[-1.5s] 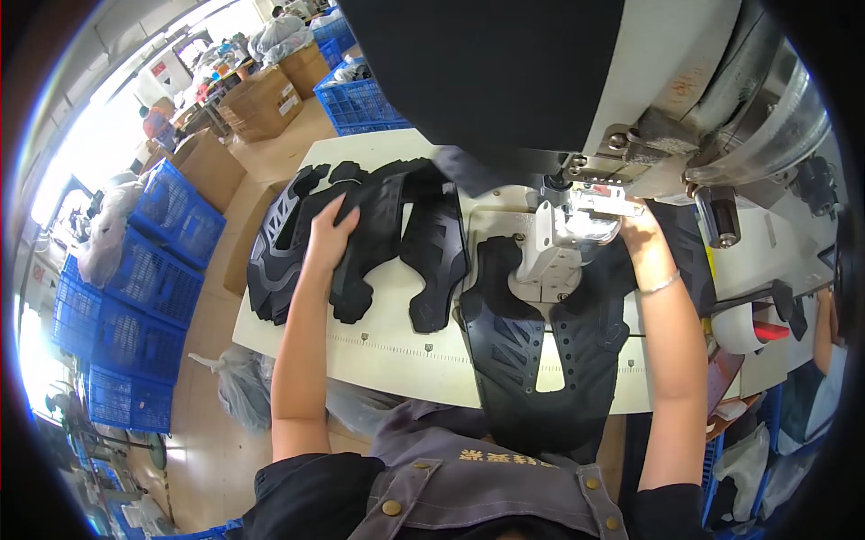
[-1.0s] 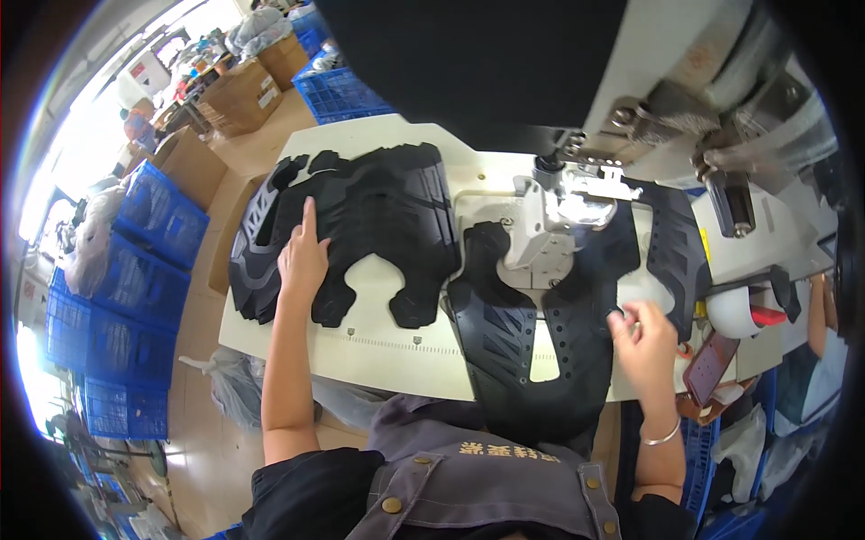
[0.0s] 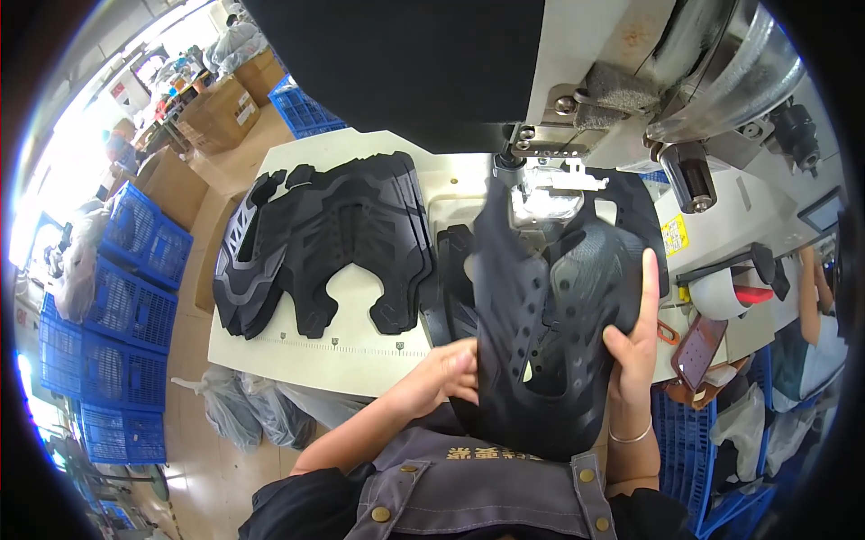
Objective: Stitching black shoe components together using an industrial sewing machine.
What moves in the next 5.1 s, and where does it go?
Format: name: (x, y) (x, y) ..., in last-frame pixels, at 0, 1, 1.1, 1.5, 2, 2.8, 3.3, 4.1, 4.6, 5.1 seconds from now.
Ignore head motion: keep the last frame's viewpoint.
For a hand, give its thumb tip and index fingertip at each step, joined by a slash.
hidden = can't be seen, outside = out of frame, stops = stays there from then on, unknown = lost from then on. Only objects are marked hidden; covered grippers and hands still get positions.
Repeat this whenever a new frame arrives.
black shoe upper: (551, 331) (544, 288) (542, 289) (543, 284) (547, 274) (551, 247) stops
left hand: (466, 351)/(496, 359) (474, 252)/(491, 248) (480, 254)/(492, 253) (484, 259)/(496, 255) (498, 270)/(500, 258) (494, 202)/(496, 187) (479, 174)/(486, 172) (536, 284)/(552, 279) (529, 264)/(526, 236) (522, 253)/(518, 228)
right hand: (606, 333)/(643, 255) (633, 261)/(649, 202) (632, 266)/(652, 208) (630, 293)/(634, 252) (632, 275)/(633, 245) (626, 217)/(622, 200) (611, 248)/(610, 222) (576, 308)/(574, 292) (625, 217)/(607, 203) (622, 193)/(610, 190)

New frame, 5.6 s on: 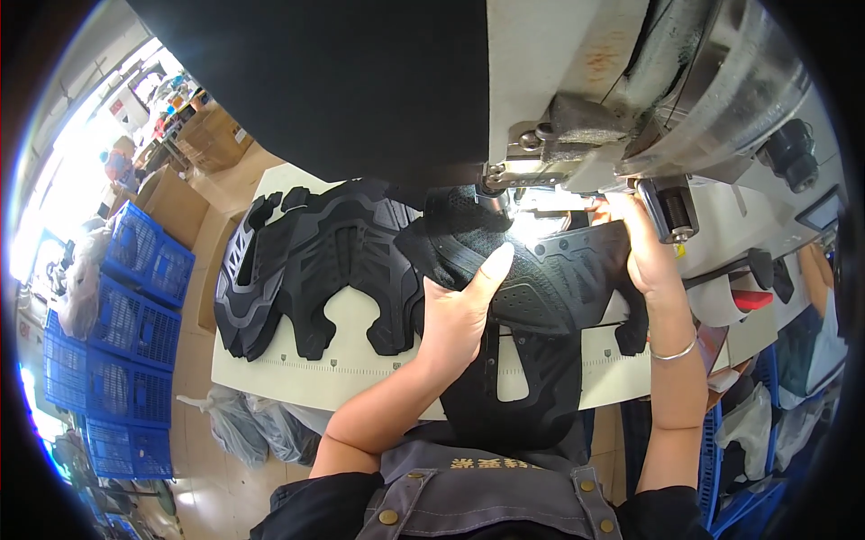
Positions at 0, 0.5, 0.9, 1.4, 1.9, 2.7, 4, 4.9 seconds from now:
black shoe upper: (530, 267) (521, 270) (521, 268) (533, 270) (529, 277) (530, 267) (520, 283) (508, 294)
left hand: (498, 253)/(488, 223) (497, 251)/(496, 230) (499, 253)/(501, 239) (497, 252)/(504, 235) (491, 245)/(492, 224) (494, 238)/(502, 229) (505, 324)/(505, 339) (484, 320)/(497, 318)
right hand: (620, 194)/(604, 197) (585, 213)/(570, 217) (581, 213)/(570, 214) (603, 245)/(591, 221) (598, 247)/(597, 235) (603, 234)/(599, 224) (601, 276)/(586, 258) (603, 244)/(607, 215)

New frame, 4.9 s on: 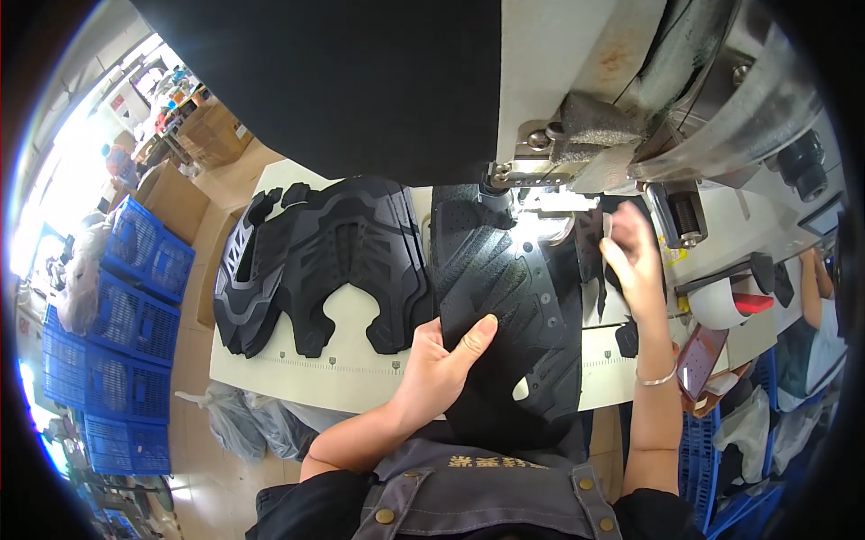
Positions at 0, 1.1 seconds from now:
left hand: (487, 321)/(500, 318) (466, 293)/(461, 288)
right hand: (607, 246)/(611, 218) (635, 314)/(633, 278)

